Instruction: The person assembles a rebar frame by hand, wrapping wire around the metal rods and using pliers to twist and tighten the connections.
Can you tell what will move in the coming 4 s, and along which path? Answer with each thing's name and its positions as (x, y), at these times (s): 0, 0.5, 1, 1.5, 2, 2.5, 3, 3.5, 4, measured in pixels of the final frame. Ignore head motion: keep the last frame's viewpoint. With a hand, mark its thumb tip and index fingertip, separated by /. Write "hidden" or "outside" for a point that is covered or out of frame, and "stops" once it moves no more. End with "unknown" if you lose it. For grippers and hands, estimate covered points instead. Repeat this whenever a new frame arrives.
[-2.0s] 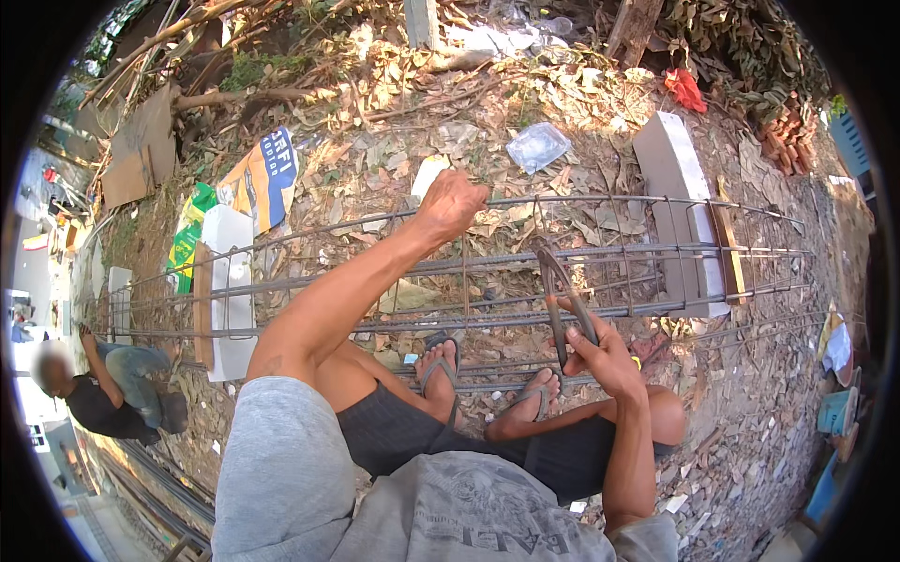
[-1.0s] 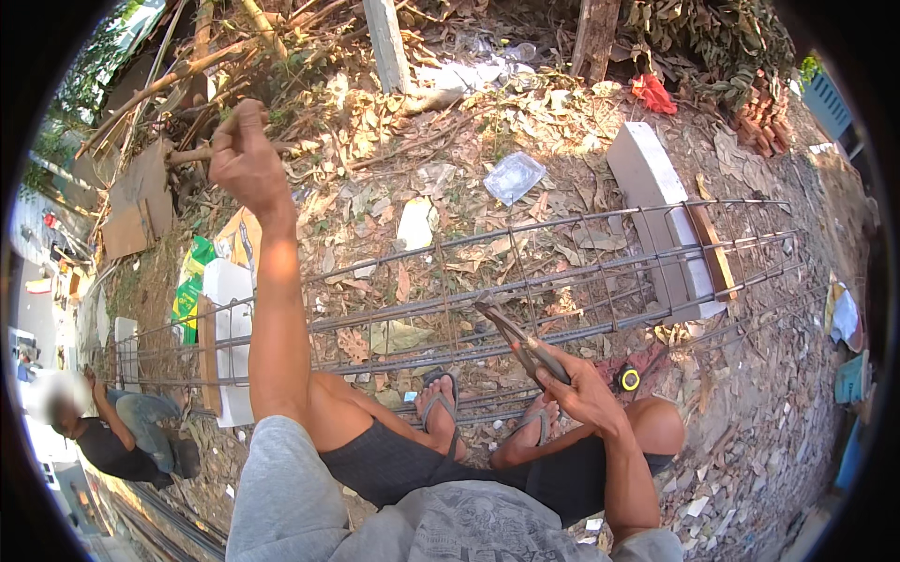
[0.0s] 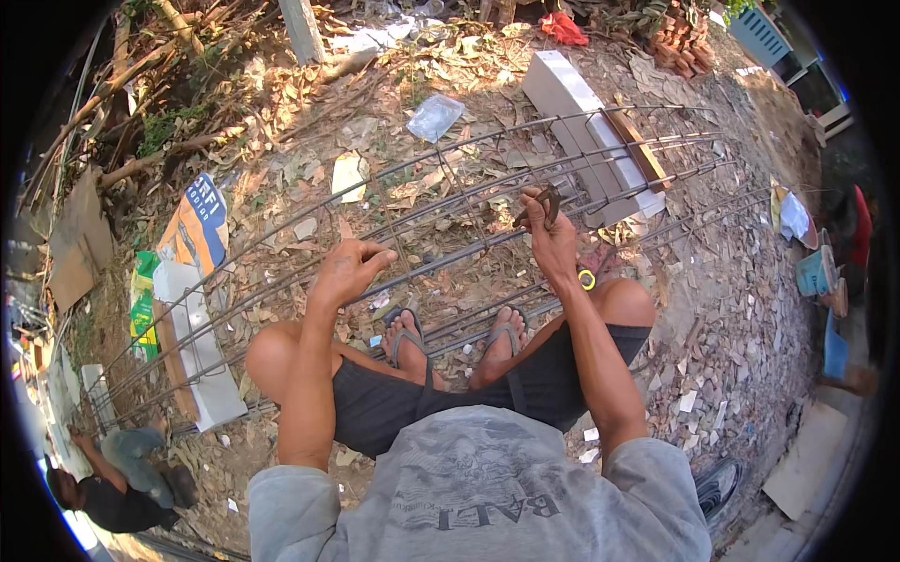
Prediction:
metal tying pliers: (543, 208) (508, 223) (509, 244) stops
yellow and black tape measure: (585, 280) (585, 280) (585, 280) (593, 278) (636, 252) (667, 164) (667, 164) (667, 164) hidden
left hand: (391, 257)/(383, 252) (399, 278)/(379, 285) (386, 275)/(380, 274) (381, 286)/(370, 261) (315, 297)/(302, 279) (330, 302)/(316, 286) (459, 307)/(452, 300) (520, 319)/(516, 318) (539, 320)/(534, 317)
right hand: (531, 201)/(525, 193) (492, 226)/(517, 200) (633, 315)/(633, 310) (564, 286)/(587, 278) (622, 249)/(606, 258) (608, 241)/(609, 243) (568, 323)/(568, 326) (524, 372)/(518, 371) (529, 352)/(525, 352)

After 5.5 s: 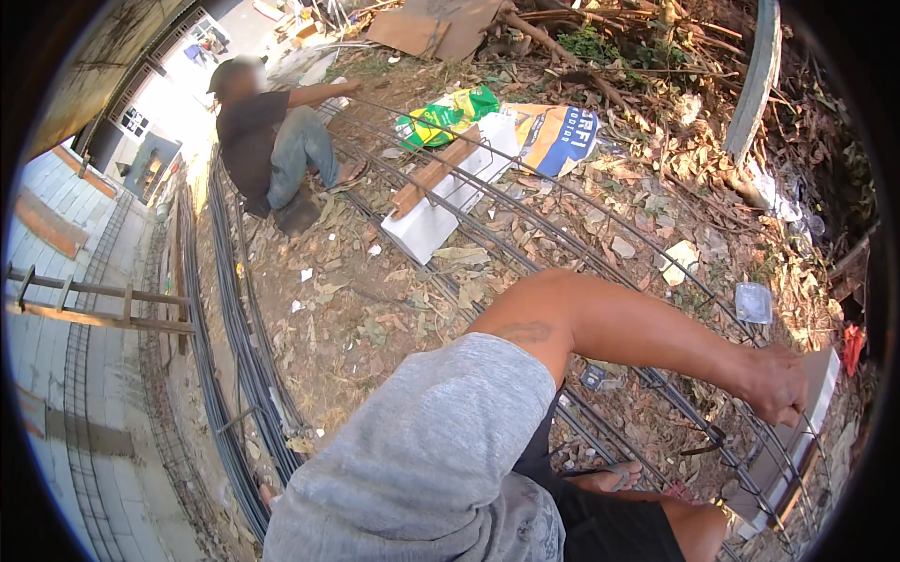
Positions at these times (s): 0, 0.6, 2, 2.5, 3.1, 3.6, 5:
curved bundle of tie wire: (636, 532) (636, 532) (636, 532) (586, 520) (600, 535) outside (593, 518)
left hand: (778, 419)/(774, 414) (772, 236)/(766, 232) (577, 73)/(594, 76) (565, 81)/(580, 85) (572, 96)/(589, 100) (574, 101)/(588, 104) (574, 116)/(587, 117)
right hand: (662, 477)/(658, 476) (677, 483)/(671, 483) (776, 536)/(777, 491) (594, 518)/(602, 527) (647, 512)/(644, 514) (665, 561)/(642, 557) (667, 515)/(671, 518)

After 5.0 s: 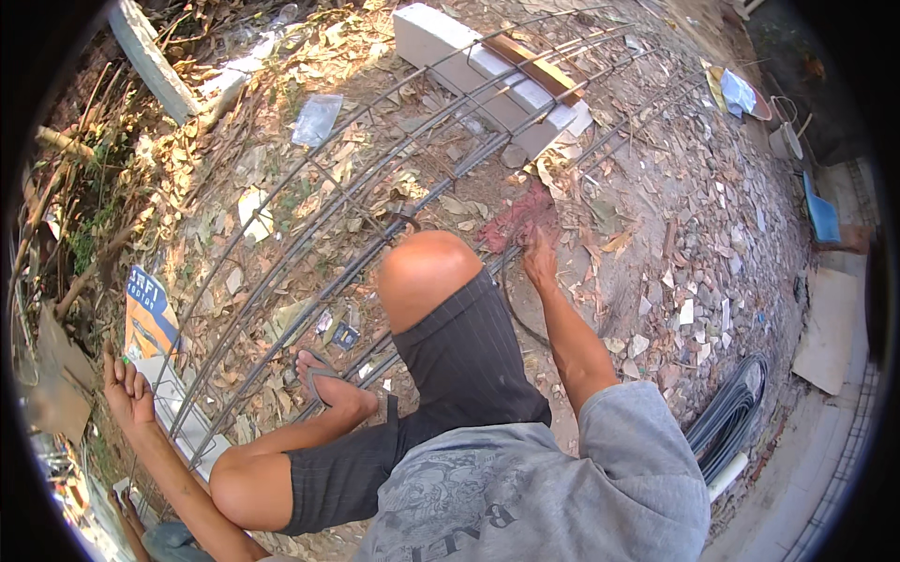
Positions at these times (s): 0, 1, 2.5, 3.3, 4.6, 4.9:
thin strand of tie wire: hidden (248, 352) (229, 248) (265, 261) (277, 249) (280, 243)
left hand: (106, 352)/(109, 334) (133, 346)/(143, 338) (203, 279)/(217, 291) (220, 284)/(238, 292) (275, 286)/(280, 253) (278, 283)/(284, 246)
right hand: (535, 236)/(543, 228) (364, 337)/(359, 332) (251, 196)/(233, 171) (286, 161)/(286, 163) (271, 202)/(262, 207) (270, 195)/(260, 197)

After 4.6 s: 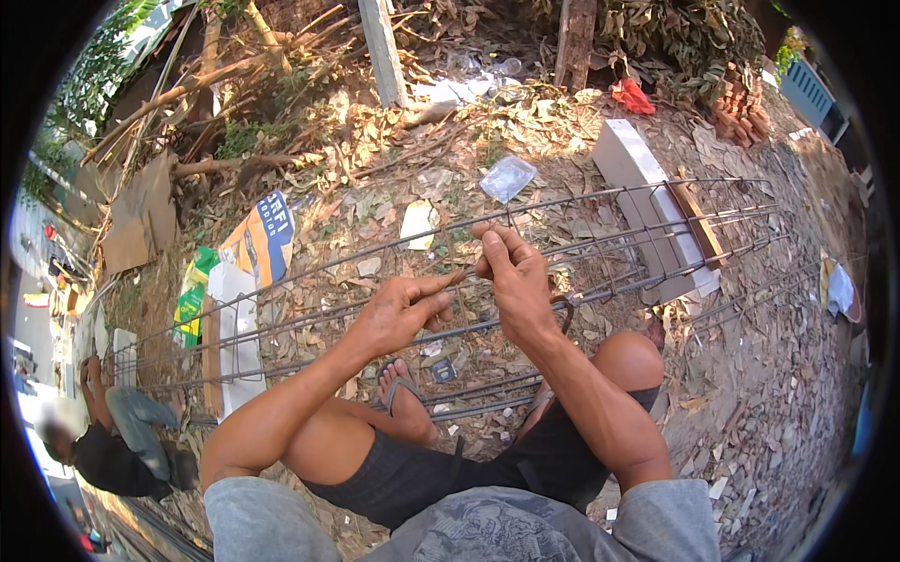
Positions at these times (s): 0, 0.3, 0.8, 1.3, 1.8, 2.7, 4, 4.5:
thin strand of tie wire: (467, 273) (474, 270) (480, 274) (478, 254) (464, 252) (472, 255) (488, 236) (427, 242)
left hand: (450, 300)/(462, 276) (452, 299)/(467, 273) (461, 300)/(482, 290) (476, 254)/(496, 259) (459, 259)/(478, 258) (467, 259)/(479, 266) (487, 260)/(502, 276) (407, 185)/(432, 189)
right hand: (488, 235)/(471, 233) (494, 230)/(477, 225) (487, 238)/(480, 211) (480, 236)/(471, 213) (473, 237)/(465, 213) (478, 232)/(472, 220) (501, 225)/(495, 199) (440, 266)/(427, 255)

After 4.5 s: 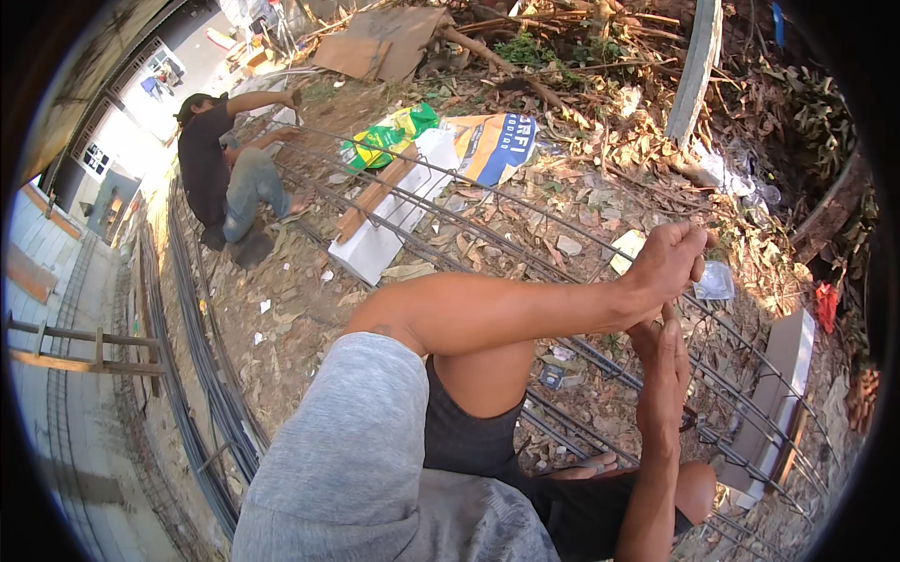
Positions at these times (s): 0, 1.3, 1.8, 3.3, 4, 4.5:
thin strand of tie wire: (682, 292) (563, 247) (584, 260) (749, 311) (634, 371) (625, 362)
left hand: (706, 241)/(713, 260) (501, 88)/(516, 86) (562, 96)/(575, 100) (753, 277)/(758, 288) (613, 376)/(616, 364) (613, 373)/(611, 363)
right hand: (683, 321)/(667, 298) (616, 357)/(598, 362) (600, 384)/(593, 374) (745, 347)/(763, 323) (660, 388)/(655, 380) (643, 364)/(644, 361)

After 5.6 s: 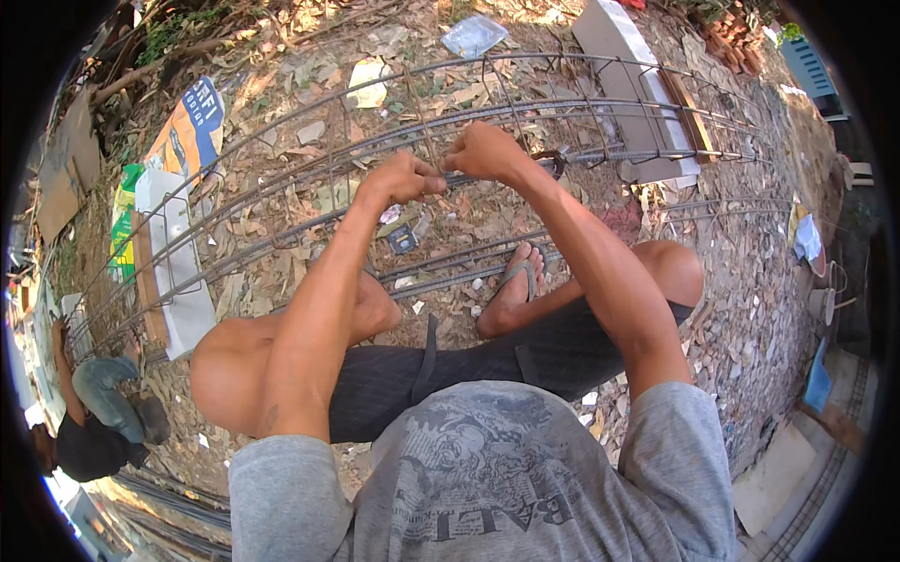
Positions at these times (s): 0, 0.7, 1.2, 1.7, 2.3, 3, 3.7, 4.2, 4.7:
thin strand of tie wire: (442, 171) (442, 188) (441, 188) (446, 200) (412, 197) (394, 202) (402, 176) (410, 152) (450, 179)
left hand: (445, 190)/(438, 185) (444, 188)/(434, 191) (442, 187)/(436, 184) (442, 188)/(433, 186) (421, 185)/(410, 178) (412, 185)/(400, 194) (428, 196)/(422, 165) (446, 188)/(440, 178) (444, 190)/(438, 191)
right hand: (450, 170)/(459, 163) (445, 188)/(442, 190) (437, 188)/(442, 206) (463, 223)/(465, 210) (408, 226)/(406, 201) (369, 232)/(380, 206) (369, 170)/(370, 166) (369, 117)/(401, 149) (457, 158)/(469, 178)

